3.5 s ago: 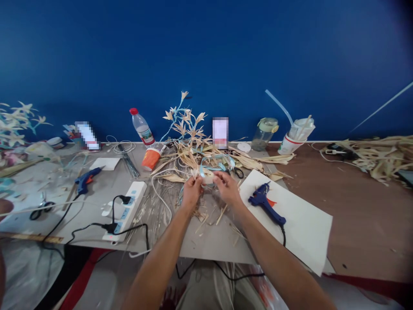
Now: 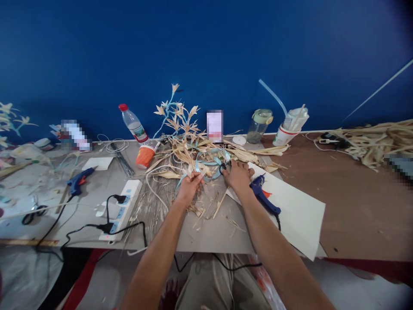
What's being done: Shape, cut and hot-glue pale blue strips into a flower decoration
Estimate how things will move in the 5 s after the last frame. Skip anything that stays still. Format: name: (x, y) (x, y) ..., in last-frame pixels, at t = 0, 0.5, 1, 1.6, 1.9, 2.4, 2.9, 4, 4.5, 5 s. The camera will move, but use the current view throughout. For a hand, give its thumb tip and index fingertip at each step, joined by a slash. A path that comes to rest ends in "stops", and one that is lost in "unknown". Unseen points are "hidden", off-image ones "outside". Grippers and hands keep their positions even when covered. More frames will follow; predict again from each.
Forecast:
black-handled scissors: (226, 166) (230, 160) (218, 167) (215, 170) (211, 174) (212, 173) (213, 180) (212, 182) (217, 183) (220, 187)
left hand: (204, 175)/(202, 176) (203, 175)/(201, 176) (201, 174)/(197, 176) (203, 175)/(200, 177) (203, 175)/(201, 177) (199, 172)/(197, 175) (193, 170)/(191, 174) (194, 171)/(191, 174) (191, 170)/(189, 173) (195, 175)/(193, 177)
right hand: (225, 170)/(232, 161) (228, 161)/(232, 155) (217, 171)/(215, 163) (211, 174)/(211, 166) (209, 177)/(209, 169) (209, 177)/(209, 167) (213, 185)/(210, 178) (213, 188)/(209, 181) (216, 188)/(213, 182) (223, 193)/(217, 189)

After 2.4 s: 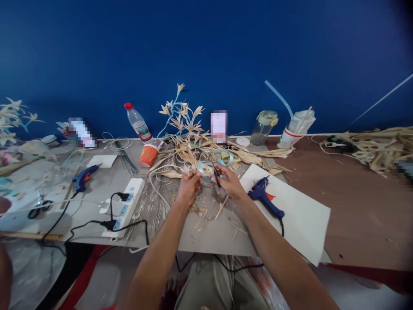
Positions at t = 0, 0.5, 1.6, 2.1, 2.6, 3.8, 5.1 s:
black-handled scissors: (216, 174) (216, 181) (215, 182) (220, 184) (223, 188) (222, 188) (224, 175)
right hand: (213, 177)/(212, 167) (217, 186)/(213, 178) (216, 188)/(212, 181) (220, 189)/(216, 183) (226, 194)/(220, 190) (225, 194)/(219, 191) (224, 179)/(227, 166)

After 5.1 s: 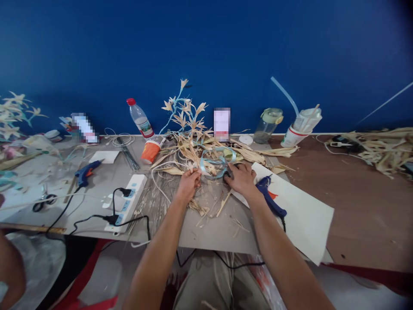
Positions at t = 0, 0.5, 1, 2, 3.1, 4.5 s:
husk flower with pale blue strip: (195, 170) (196, 170) (195, 170) (199, 171) (202, 170) (207, 172)
left hand: (203, 171)/(200, 173) (205, 172)/(202, 174) (205, 171)/(201, 174) (206, 171)/(203, 173) (207, 173)/(210, 173) (212, 177)/(211, 169)
right hand: (226, 177)/(229, 164) (223, 178)/(226, 164) (225, 170)/(222, 166) (213, 180)/(211, 181) (225, 168)/(225, 171) (220, 176)/(222, 179)

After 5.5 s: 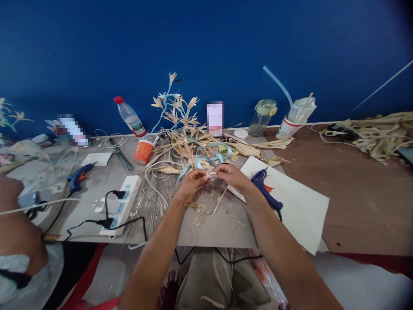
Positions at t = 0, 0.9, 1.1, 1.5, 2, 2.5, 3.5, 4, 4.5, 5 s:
blue hot glue gun: (263, 188) (263, 188) (263, 188) (263, 188) (263, 188) (263, 188) (265, 178) (256, 162) (213, 176) (215, 176)
husk flower with pale blue strip: (202, 173) (203, 175) (203, 176) (198, 170) (194, 168) stops
large white board: (286, 202) (286, 202) (286, 202) (286, 202) (286, 202) (286, 202) (274, 195) (241, 194) (251, 191) (251, 191)
left hand: (209, 178)/(207, 176) (211, 182)/(212, 180) (211, 182)/(211, 180) (208, 174)/(205, 173) (202, 170)/(199, 169) (198, 168)/(195, 168) stops
right hand: (214, 175)/(216, 177) (218, 178)/(218, 180) (217, 178)/(217, 180) (220, 167)/(223, 171) (226, 161)/(225, 162) (225, 159)/(225, 157) (262, 184)/(265, 180) (243, 172)/(243, 162) (211, 184)/(211, 180) (211, 185)/(211, 183)

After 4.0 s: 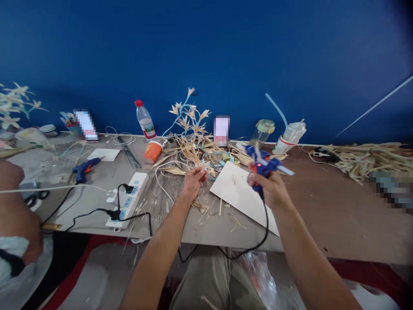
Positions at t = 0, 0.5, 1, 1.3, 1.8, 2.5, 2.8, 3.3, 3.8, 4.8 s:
blue hot glue gun: (263, 166) (222, 178) (224, 178) (223, 179) (225, 178) (225, 179) (226, 179) (233, 176) (241, 183) (245, 189)
right hand: (250, 175)/(249, 168) (218, 185)/(217, 183) (218, 187)/(218, 185) (219, 187)/(216, 185) (220, 186)/(218, 186) (220, 186)/(217, 184) (221, 186)/(218, 185) (226, 182)/(223, 182) (236, 188)/(244, 186) (215, 169)/(212, 173)

